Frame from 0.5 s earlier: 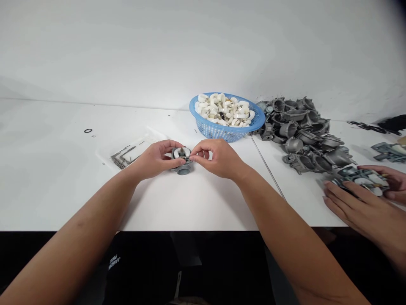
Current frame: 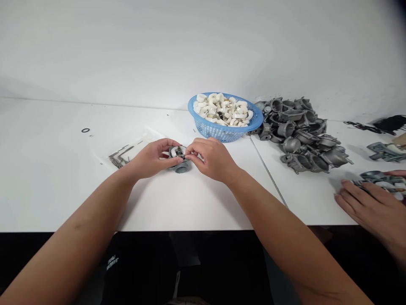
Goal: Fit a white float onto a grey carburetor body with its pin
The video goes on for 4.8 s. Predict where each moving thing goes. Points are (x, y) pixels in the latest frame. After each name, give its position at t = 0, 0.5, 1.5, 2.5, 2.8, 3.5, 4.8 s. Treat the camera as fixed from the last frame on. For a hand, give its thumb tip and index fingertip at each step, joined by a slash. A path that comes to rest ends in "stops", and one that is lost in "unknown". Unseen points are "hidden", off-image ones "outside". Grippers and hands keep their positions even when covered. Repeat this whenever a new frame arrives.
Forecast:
grey carburetor body with white float: (180, 159) (179, 159) (182, 159) (181, 164) (182, 164) (183, 164) (191, 154)
left hand: (183, 161)/(182, 150) (182, 164)/(180, 149) (182, 160)/(181, 145) (182, 165)/(183, 154) (182, 166)/(184, 154) (182, 169)/(185, 156) (181, 163)/(179, 147)
right hand: (191, 154)/(190, 158) (191, 155)/(191, 158) (190, 156)/(191, 156) (185, 166)/(181, 152) (187, 173)/(181, 153) (191, 166)/(182, 153) (186, 160)/(191, 149)

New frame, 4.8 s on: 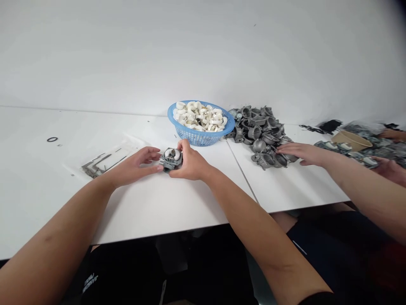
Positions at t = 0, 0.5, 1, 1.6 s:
grey carburetor body with white float: (171, 159) (231, 171) (320, 173) (322, 160)
left hand: (161, 169)/(160, 153) (164, 175)/(152, 146) (163, 170)/(150, 145) (158, 170)/(151, 150)
right hand: (166, 165)/(171, 154) (227, 188)/(239, 167) (309, 172)/(335, 173) (312, 162)/(343, 168)

